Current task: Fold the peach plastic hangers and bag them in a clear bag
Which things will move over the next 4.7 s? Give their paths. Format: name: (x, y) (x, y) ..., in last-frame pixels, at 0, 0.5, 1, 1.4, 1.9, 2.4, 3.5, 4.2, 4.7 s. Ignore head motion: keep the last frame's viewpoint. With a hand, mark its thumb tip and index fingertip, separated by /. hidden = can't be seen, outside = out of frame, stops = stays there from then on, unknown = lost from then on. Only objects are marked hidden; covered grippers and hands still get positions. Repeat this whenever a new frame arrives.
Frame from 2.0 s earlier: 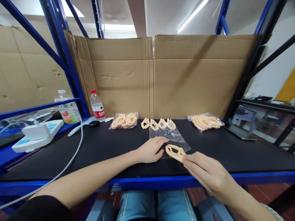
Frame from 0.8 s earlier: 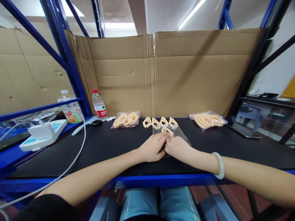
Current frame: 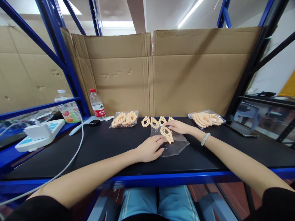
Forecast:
peach folding hanger: (171, 120) (177, 122) (178, 126) (182, 133) (189, 139) (194, 143) (205, 144) (170, 152) (165, 139)
left hand: (163, 150)/(170, 142) (163, 149)/(170, 143) (163, 150)/(170, 143) (163, 150)/(170, 143) (163, 149)/(170, 142) (164, 149)/(170, 142) (164, 149)/(171, 142) (160, 149)/(169, 133) (162, 149)/(169, 130)
right hand: (169, 127)/(163, 126) (180, 126)/(172, 125) (176, 127)/(177, 126) (191, 144)/(183, 137) (204, 153)/(192, 148) (206, 157)/(198, 156) (226, 165)/(225, 158) (180, 171)/(173, 166) (167, 151)/(166, 152)

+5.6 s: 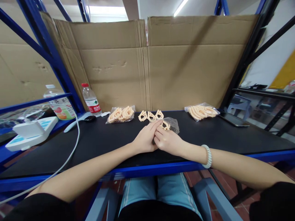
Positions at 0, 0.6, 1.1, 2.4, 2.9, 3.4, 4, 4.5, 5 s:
peach folding hanger: hidden hidden (153, 125) (148, 129) stops
peach folding hanger: (159, 115) (159, 115) (159, 115) (160, 116) (163, 116) (180, 127) (191, 149) (163, 151) (162, 141)
clear plastic bag: (166, 128) (166, 128) (165, 130) (164, 138) (163, 137) stops
left hand: (158, 143)/(165, 122) (159, 143)/(165, 123) (162, 144)/(162, 130) (156, 149)/(157, 144) (158, 154)/(162, 146) (159, 153)/(162, 144) (159, 153)/(162, 139) (156, 153)/(161, 134) (156, 151)/(161, 133)
right hand: (156, 137)/(157, 138) (157, 139)/(156, 139) (164, 136)/(160, 133) (165, 114)/(161, 114) (170, 116)/(167, 116) (194, 136)/(184, 132) (208, 166)/(199, 159) (176, 174)/(164, 167) (169, 153)/(163, 147)

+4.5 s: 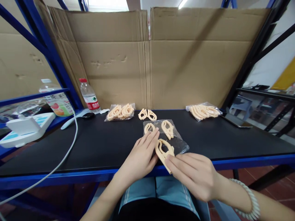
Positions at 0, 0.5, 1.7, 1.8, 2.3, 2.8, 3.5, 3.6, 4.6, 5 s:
peach folding hanger: (165, 153) (164, 142) (163, 128) stops
peach folding hanger: (152, 115) (152, 115) (152, 115) (152, 115) (153, 114) (153, 116) (162, 117) (167, 117) (178, 136) (164, 143)
right hand: (178, 178)/(165, 169) (170, 155)/(164, 149) (171, 136)/(162, 137) (166, 119)/(157, 120) (162, 119)/(151, 115) (158, 116)/(147, 115) (171, 120)/(165, 119) (175, 120)/(168, 118) (196, 145)/(186, 139) (170, 160)/(162, 154)

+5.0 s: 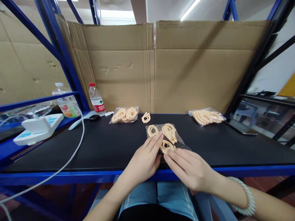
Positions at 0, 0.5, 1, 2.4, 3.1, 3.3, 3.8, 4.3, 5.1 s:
peach folding hanger: (167, 147) (162, 135) (157, 128) (157, 130) (157, 130) (157, 130) (157, 130) (157, 130) hidden
peach folding hanger: (146, 118) (146, 118) (146, 118) (147, 119) (168, 119) (174, 119) (176, 119) (172, 152) (164, 131)
clear plastic bag: (166, 140) (166, 137) (164, 136) (165, 142) (165, 142) (165, 141) (165, 141) (165, 141) (161, 136)
left hand: (157, 155)/(166, 136) (156, 155)/(164, 135) (155, 155)/(164, 135) (160, 156)/(165, 142) (159, 156)/(166, 142) (159, 156)/(165, 142) (159, 155)/(165, 138) (158, 155)/(164, 136) (157, 154)/(164, 135)
right hand: (172, 163)/(165, 157) (159, 152)/(158, 150) (157, 144)/(154, 143) (152, 119)/(144, 117) (176, 122)/(170, 118) (182, 123)/(176, 119) (186, 121)/(183, 118) (204, 173)/(184, 161) (167, 145)/(162, 140)

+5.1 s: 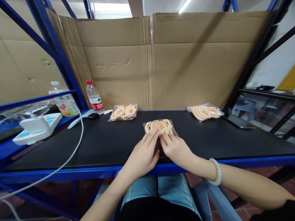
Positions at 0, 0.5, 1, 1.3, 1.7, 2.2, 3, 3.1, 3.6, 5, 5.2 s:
clear plastic bag: (160, 133) (162, 132) (164, 136) (163, 135) (165, 136) (164, 137) (162, 137) (162, 138) (166, 146) (127, 104) (123, 105)
left hand: (157, 150)/(163, 132) (157, 151)/(164, 132) (146, 148)/(158, 144) (151, 145)/(154, 147) (148, 141)/(149, 139) (145, 142)/(152, 141) (153, 162)/(154, 144) (152, 162)/(153, 145) (149, 168)/(154, 157) (113, 93)/(114, 97) (114, 96)/(114, 98)
right hand: (166, 141)/(161, 136) (163, 135)/(160, 130) (194, 143)/(179, 140) (183, 138)/(182, 140) (184, 137)/(186, 141) (184, 138)/(181, 139) (183, 145)/(177, 144) (183, 145)/(178, 146) (189, 154)/(186, 157) (141, 87)/(140, 88) (135, 93)/(134, 90)

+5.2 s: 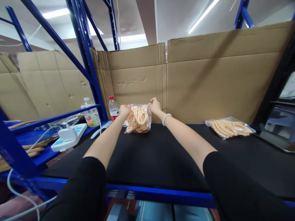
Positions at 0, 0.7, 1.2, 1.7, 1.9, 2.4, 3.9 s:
left hand: (131, 107)/(131, 110) (149, 120)/(146, 115) (149, 126)/(148, 120) (167, 141)/(171, 135) (170, 149)/(175, 143) (167, 146)/(169, 142) (166, 144)/(169, 142)
right hand: (150, 104)/(150, 102) (172, 123)/(168, 120) (189, 125)/(187, 125) (210, 120)/(209, 121) (213, 120)/(214, 119) (213, 123)/(218, 120) (220, 120)/(230, 117)

